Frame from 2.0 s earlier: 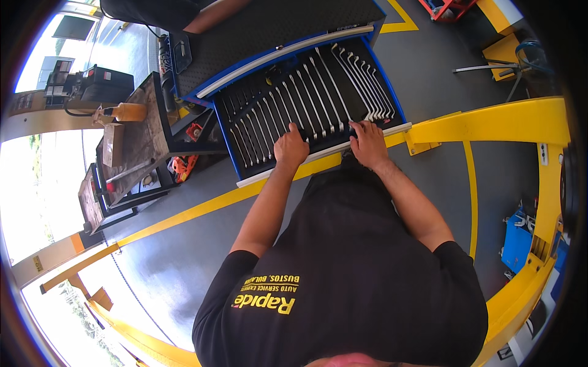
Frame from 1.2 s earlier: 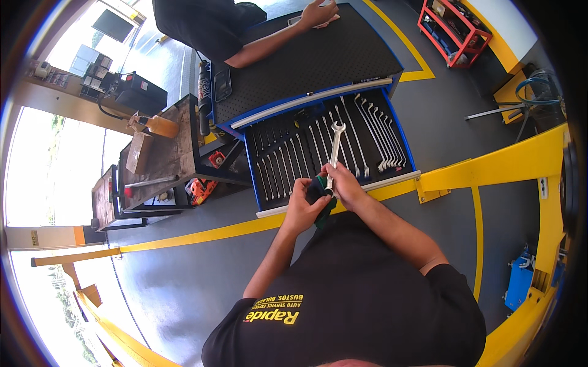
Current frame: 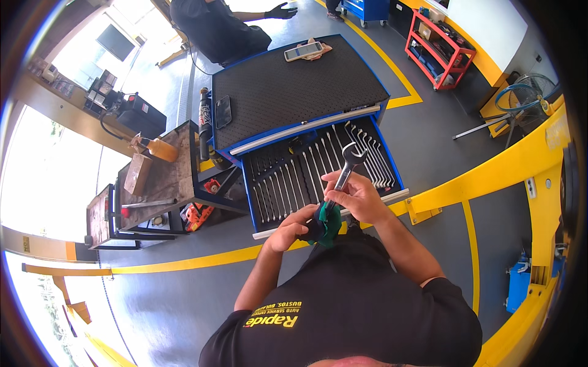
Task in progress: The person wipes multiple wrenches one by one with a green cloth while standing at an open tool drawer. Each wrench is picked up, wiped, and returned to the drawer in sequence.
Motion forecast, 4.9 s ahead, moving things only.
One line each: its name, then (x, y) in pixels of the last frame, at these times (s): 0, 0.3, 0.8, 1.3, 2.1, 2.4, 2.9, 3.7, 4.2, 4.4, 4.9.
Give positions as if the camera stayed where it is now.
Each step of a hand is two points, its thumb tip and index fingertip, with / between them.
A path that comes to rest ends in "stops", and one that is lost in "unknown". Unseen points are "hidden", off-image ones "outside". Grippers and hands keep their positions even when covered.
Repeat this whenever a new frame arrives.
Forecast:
green and dark cloth: (324, 225) (322, 231) (324, 223) (318, 218) (315, 218) (316, 220) (306, 220) (325, 221) (312, 195) (310, 197) (305, 197)
silver combination wrench: (342, 179) (339, 180) (340, 180) (345, 177) (336, 193) (336, 191) (332, 193) (329, 189) (285, 177) (286, 176) (282, 182)
left hand: (309, 232)/(324, 215) (315, 234)/(323, 219) (320, 229)/(321, 218) (313, 221)/(313, 212) (311, 222)/(313, 211) (309, 225)/(314, 212) (302, 212)/(302, 202) (326, 223)/(329, 209) (309, 197)/(300, 180) (305, 198)/(300, 183) (301, 200)/(294, 183)
right hand: (331, 195)/(324, 179) (328, 197)/(322, 182) (328, 196)/(324, 182) (331, 191)/(329, 183) (328, 203)/(324, 195) (327, 204)/(324, 195) (323, 204)/(320, 194) (324, 206)/(318, 189) (320, 213)/(320, 208) (317, 219)/(314, 207) (318, 227)/(313, 203)

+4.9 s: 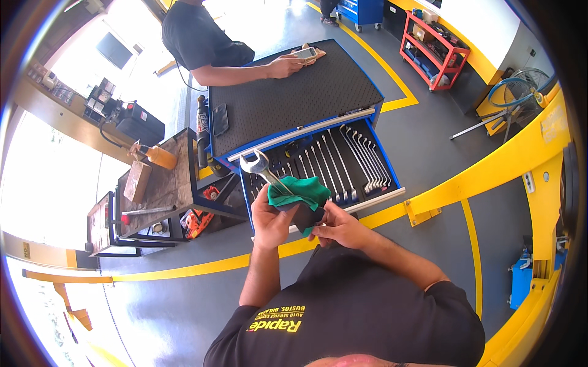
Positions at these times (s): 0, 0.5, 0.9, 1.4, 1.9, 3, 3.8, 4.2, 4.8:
green and dark cloth: (300, 199) (255, 187) (253, 192) (243, 201) (245, 218) hidden (301, 209) (298, 207) (292, 203)
silver combination wrench: (278, 186) (286, 212) (287, 221) (278, 229) (315, 207) (300, 179) stops
silver combination wrench: (302, 166) (302, 166) (302, 166) (302, 166) (302, 166) (302, 166) (302, 166) (302, 166) (352, 146)
left hand: (296, 202)/(290, 185) (227, 184)/(233, 175) (226, 186)/(236, 177) (223, 194)/(231, 185) (230, 203)/(238, 203) (301, 189)/(293, 174) (301, 192)/(294, 177) (308, 215)/(302, 185) (316, 204)/(305, 193)
right hand: (314, 229)/(309, 206) (308, 239)/(303, 233) (308, 247)/(302, 239) (304, 253)/(295, 241) (338, 220)/(331, 215) (366, 198)/(365, 195) stops

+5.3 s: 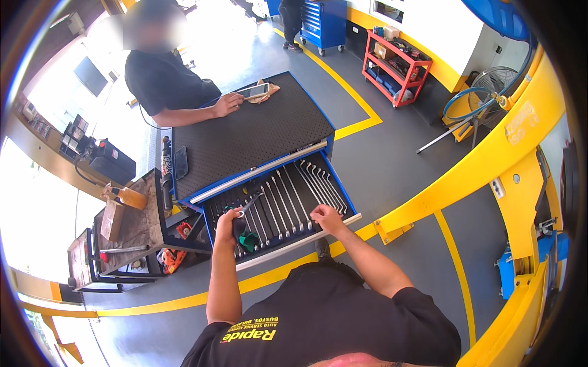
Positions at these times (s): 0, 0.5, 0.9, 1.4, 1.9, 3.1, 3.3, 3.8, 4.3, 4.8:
green and dark cloth: (245, 238) (272, 264) (304, 244) (327, 242) (310, 234) (304, 236) (328, 230) (290, 244) (322, 239) (304, 229)
silver combination wrench: (246, 207) (303, 218) (306, 204) (325, 200) (309, 184) (350, 208) (336, 179) (332, 242) (318, 191) (344, 201)
left hand: (240, 216)/(244, 210) (261, 246)/(269, 240) (285, 217)/(307, 223) (306, 230)/(321, 225) (302, 231)/(304, 223) (305, 230)/(301, 221) (328, 235)/(324, 225) (290, 237)/(287, 229) (320, 237)/(319, 227) (297, 217)/(301, 217)
right hand: (309, 214)/(310, 216) (302, 211)/(303, 210) (302, 213)/(304, 213) (318, 194)/(318, 193) (302, 189)/(302, 187) (334, 217)/(330, 208) (329, 198)/(323, 190) (312, 250)/(313, 239) (314, 193)/(308, 192) (319, 213)/(320, 201)

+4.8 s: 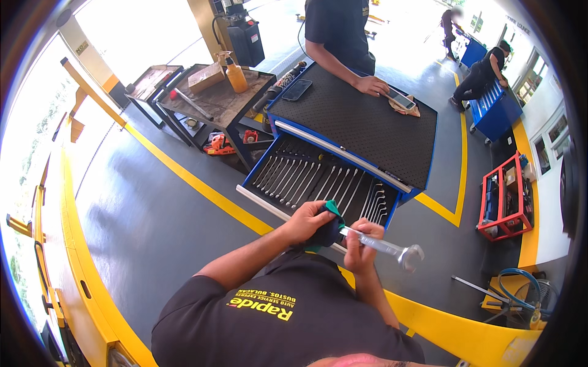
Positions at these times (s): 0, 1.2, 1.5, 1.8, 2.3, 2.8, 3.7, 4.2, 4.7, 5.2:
green and dark cloth: (327, 228) (320, 170) (330, 187) (331, 176) (322, 179) (303, 178) (310, 188) (314, 187) (303, 202) (305, 206)
silver combination wrench: (375, 243) (404, 232) (392, 217) (341, 224) (324, 222) (310, 212) (329, 183) (333, 179) (340, 181) (340, 181)
left hand: (333, 215)/(335, 218) (311, 149)/(318, 151) (324, 165)/(330, 164) (334, 166)/(324, 159) (323, 162)/(326, 165) (302, 160)/(304, 161) (309, 193)/(313, 179) (313, 190)/(317, 178) (300, 204)/(304, 191) (295, 205)/(300, 196)
right hand: (350, 230)/(361, 223) (318, 242)/(318, 253) (328, 235)/(326, 233) (327, 237)/(327, 233) (329, 237)/(327, 234) (323, 242)/(322, 239) (345, 233)/(348, 231) (347, 245)/(349, 244) stops

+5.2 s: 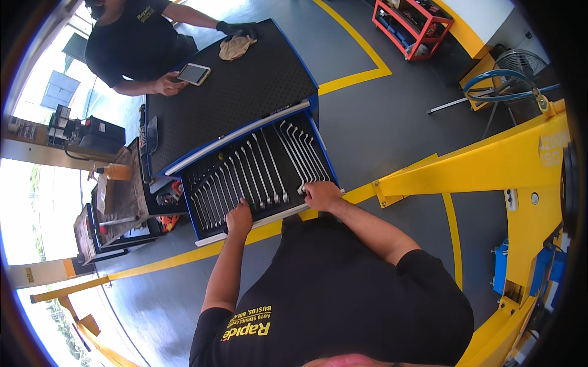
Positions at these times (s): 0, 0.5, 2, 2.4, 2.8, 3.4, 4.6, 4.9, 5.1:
green and dark cloth: (252, 201) (256, 203) (233, 225) (250, 221) (250, 215) (236, 207) (235, 203) (194, 211) (219, 208)
silver combination wrench: (245, 180) (245, 180) (235, 193) (242, 202) (248, 206) (231, 210) (227, 204) (234, 224) (224, 212)
left hand: (244, 209)/(241, 198) (257, 210)/(246, 202) (210, 210)/(227, 196) (230, 207)/(242, 201) (228, 210)/(247, 195) (214, 205)/(221, 196) (203, 197)/(210, 190) (168, 209)/(176, 201) (195, 202)/(202, 196)
right hand: (309, 197)/(310, 193) (310, 195)/(313, 193) (257, 216)/(253, 211) (263, 219)/(256, 210) (267, 220)/(257, 202) (258, 221)/(252, 215) (262, 226)/(256, 211) (263, 235)/(254, 224) (259, 230)/(248, 213)

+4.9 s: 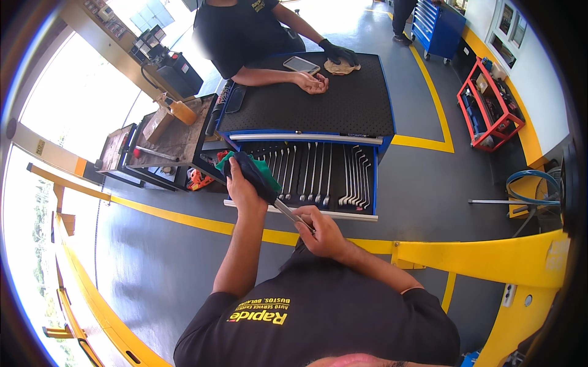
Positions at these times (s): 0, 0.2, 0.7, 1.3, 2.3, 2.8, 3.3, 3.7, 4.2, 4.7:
green and dark cloth: (251, 174) (275, 183) (293, 186) (321, 225) (323, 228) (325, 236) (329, 228) (323, 233) (318, 229) (310, 212)
silver combination wrench: (278, 204) (277, 189) (276, 177) (340, 182) (346, 191) (353, 201) (334, 213) (357, 205) (353, 208) (332, 212)
left hand: (230, 160)/(240, 158) (259, 167)/(266, 166) (274, 171)/(285, 168) (323, 223)/(325, 218) (334, 216)/(329, 226) (327, 223)/(329, 221) (330, 217)/(335, 217) (323, 230)/(325, 228) (316, 231)/(321, 221) (308, 210)/(309, 201)
right hand: (299, 225)/(298, 211) (299, 218)/(299, 200) (314, 201)/(312, 183) (360, 155)/(344, 166) (377, 155)/(361, 174) (393, 160)/(378, 176) (378, 161)/(363, 177) (415, 158)/(398, 173) (411, 166)/(392, 180) (376, 223)/(359, 214)

